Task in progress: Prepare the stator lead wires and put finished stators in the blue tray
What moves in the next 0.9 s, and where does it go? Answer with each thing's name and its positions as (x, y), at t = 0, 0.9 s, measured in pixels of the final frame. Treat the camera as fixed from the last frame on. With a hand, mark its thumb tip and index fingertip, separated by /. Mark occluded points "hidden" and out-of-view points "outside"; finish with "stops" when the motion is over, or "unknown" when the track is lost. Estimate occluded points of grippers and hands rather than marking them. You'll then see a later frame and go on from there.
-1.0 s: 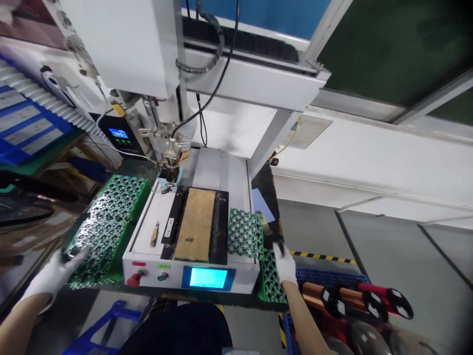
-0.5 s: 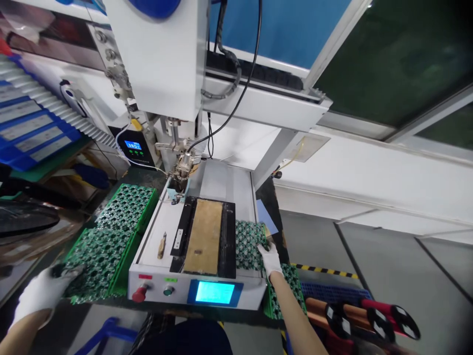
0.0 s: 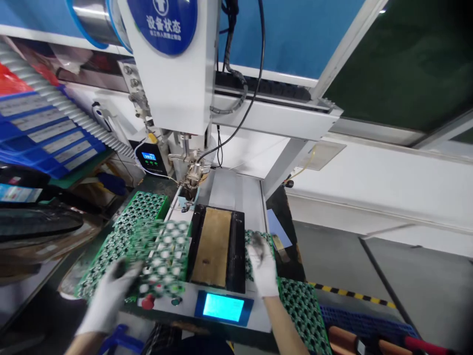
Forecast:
right hand: (249, 246)/(256, 235) (231, 215)/(233, 210)

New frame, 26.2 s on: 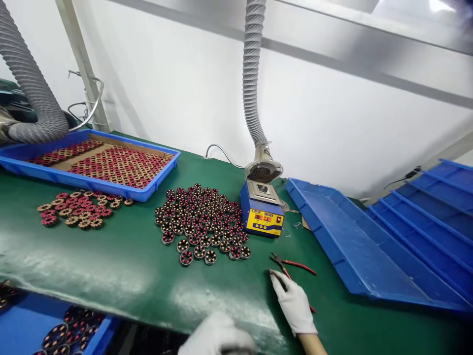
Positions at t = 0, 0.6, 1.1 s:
round stator with metal rim: (210, 257) (210, 260) (289, 198)
right hand: (274, 277)/(269, 272) (273, 278)/(270, 276) (308, 197)/(300, 186)

